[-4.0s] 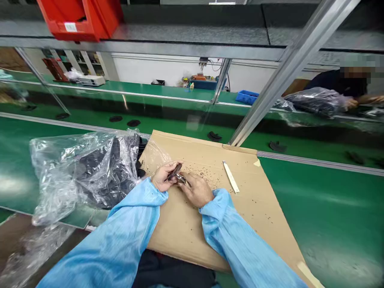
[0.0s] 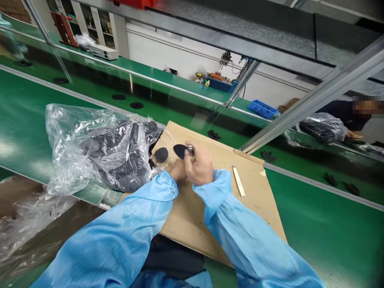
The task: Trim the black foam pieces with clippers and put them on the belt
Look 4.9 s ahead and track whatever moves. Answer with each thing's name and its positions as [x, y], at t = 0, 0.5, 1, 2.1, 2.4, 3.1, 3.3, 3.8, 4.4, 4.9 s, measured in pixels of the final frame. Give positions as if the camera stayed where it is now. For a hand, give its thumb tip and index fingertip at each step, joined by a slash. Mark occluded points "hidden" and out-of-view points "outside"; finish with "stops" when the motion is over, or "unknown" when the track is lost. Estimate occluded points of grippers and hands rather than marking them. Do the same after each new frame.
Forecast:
metal clippers: [191, 150] [209, 165] [213, 167] [213, 166] [211, 168] [208, 168] [209, 168] [211, 169] [205, 171] [205, 171]
curved black piece: hidden [190, 153] [190, 155] [188, 153] [192, 157] stops
right hand: [186, 152]/[183, 143] [205, 164]/[204, 158] [206, 164]/[207, 160] [208, 163]/[208, 160] [206, 163]/[207, 158] [201, 163]/[198, 163] [202, 164]/[200, 169] [202, 164]/[199, 165] [201, 168]/[197, 161] [201, 167]/[197, 162]

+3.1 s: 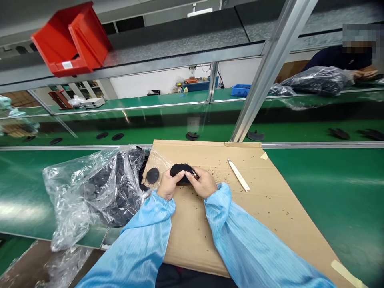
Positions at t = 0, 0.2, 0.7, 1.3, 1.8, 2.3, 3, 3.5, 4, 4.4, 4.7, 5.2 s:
metal clippers: [196, 174] [196, 174] [198, 174] [189, 179] [190, 179] [195, 155] [184, 139] [188, 131] [203, 179] [198, 177] [193, 173] [187, 176]
curved black piece: [181, 171] [181, 171] [182, 172] [180, 172] [181, 170] [183, 156] [142, 139] stops
curved black piece: [192, 136] [192, 136] [192, 136] [192, 136] [192, 136] [192, 136] [180, 137] [184, 129] [175, 171] stops
black oval foam pad: [187, 172] [187, 172] [187, 173] [182, 172] [182, 170] [186, 155] hidden hidden hidden hidden hidden hidden
right hand: [186, 172]/[185, 172] [187, 172]/[189, 178] [187, 173]/[187, 174] [185, 178]/[179, 172] [185, 177]/[181, 173] [186, 155]/[186, 155] [181, 140]/[186, 134] [186, 133]/[187, 128] [193, 168]/[197, 161] [188, 173]/[199, 163] [190, 176]/[189, 163] [188, 178]/[183, 170]

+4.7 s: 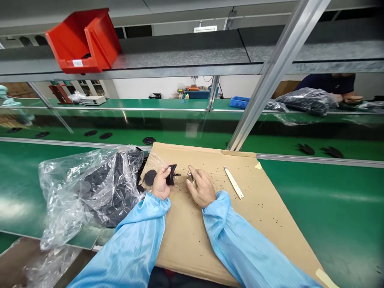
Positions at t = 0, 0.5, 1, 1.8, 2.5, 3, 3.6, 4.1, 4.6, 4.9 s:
metal clippers: [191, 178] [185, 180] [185, 178] [190, 177] [181, 183] [180, 185] stops
left hand: [172, 167]/[171, 163] [172, 168]/[172, 163] [172, 168]/[172, 163] [174, 167]/[169, 166] [175, 168]/[176, 169] [176, 169]/[176, 170] stops
right hand: [188, 180]/[188, 168] [186, 182]/[181, 173] [189, 182]/[182, 173] [189, 180]/[186, 170] [181, 186]/[179, 176] [180, 188]/[176, 180] stops

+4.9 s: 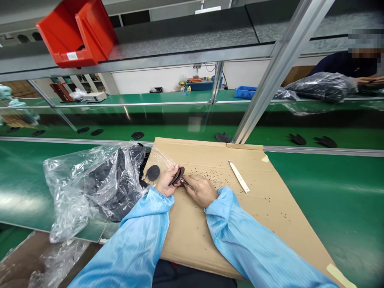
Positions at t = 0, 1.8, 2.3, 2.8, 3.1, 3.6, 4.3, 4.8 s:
metal clippers: [184, 182] hidden hidden [200, 167] [199, 169] stops
curved black piece: [178, 176] hidden hidden [173, 164] [179, 165] [178, 167] stops
black oval foam pad: [153, 173] hidden hidden [188, 165] [186, 167] [184, 167] [181, 169] [182, 170]

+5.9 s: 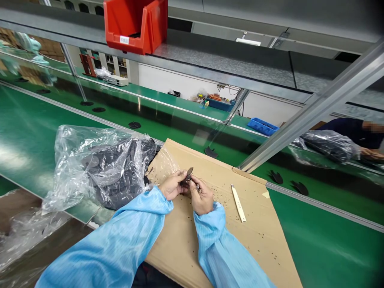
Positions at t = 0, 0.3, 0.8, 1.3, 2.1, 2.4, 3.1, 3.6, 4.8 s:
metal clippers: [196, 186] [195, 185] [200, 172] [199, 142] [213, 149] [205, 194] [205, 192] [208, 191] [210, 194]
curved black piece: [187, 177] [187, 177] [188, 167] [169, 137] stops
curved black piece: [211, 153] [211, 153] [211, 153] [209, 150] [206, 144] [183, 182] [179, 172] [179, 172] [194, 184]
black oval foam pad: [188, 177] [188, 178] [192, 168] hidden hidden hidden hidden hidden hidden
left hand: [188, 172]/[188, 175] [189, 172]/[190, 178] [187, 167]/[189, 173] [191, 167]/[192, 174] [190, 166]/[191, 174] [184, 165]/[188, 172] [193, 179]/[183, 170] [193, 180]/[182, 169] [194, 185]/[195, 175]
right hand: [191, 182]/[188, 176] [191, 183]/[188, 179] [196, 169]/[194, 167] [196, 142]/[196, 142] [209, 146]/[210, 147] [206, 176]/[203, 174] [195, 187]/[204, 180] [202, 184]/[209, 178] [202, 188]/[203, 186]

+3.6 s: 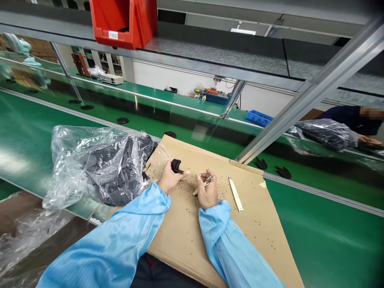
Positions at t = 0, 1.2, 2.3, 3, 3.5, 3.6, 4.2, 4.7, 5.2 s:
metal clippers: [205, 183] [207, 186] [204, 175] [194, 178] [194, 178] [194, 178] [196, 177] [193, 179] [186, 182]
curved black piece: [176, 166] [191, 178] [179, 166] [179, 168] [179, 168] [179, 168] [180, 163] [182, 168] [179, 174]
left hand: [190, 173]/[179, 163] [191, 177]/[192, 168] [183, 166]/[180, 160] [182, 168]/[180, 161] [183, 168]/[181, 161] [183, 168]/[180, 161] [183, 165]/[178, 160] [181, 162]/[180, 161] [183, 166]/[184, 166]
right hand: [199, 177]/[206, 171] [199, 180]/[201, 178] [197, 177]/[200, 169] [192, 180]/[194, 172] [193, 179]/[194, 174] [194, 179]/[193, 174] [193, 178]/[193, 173] [190, 181]/[190, 174] [185, 184]/[185, 176]

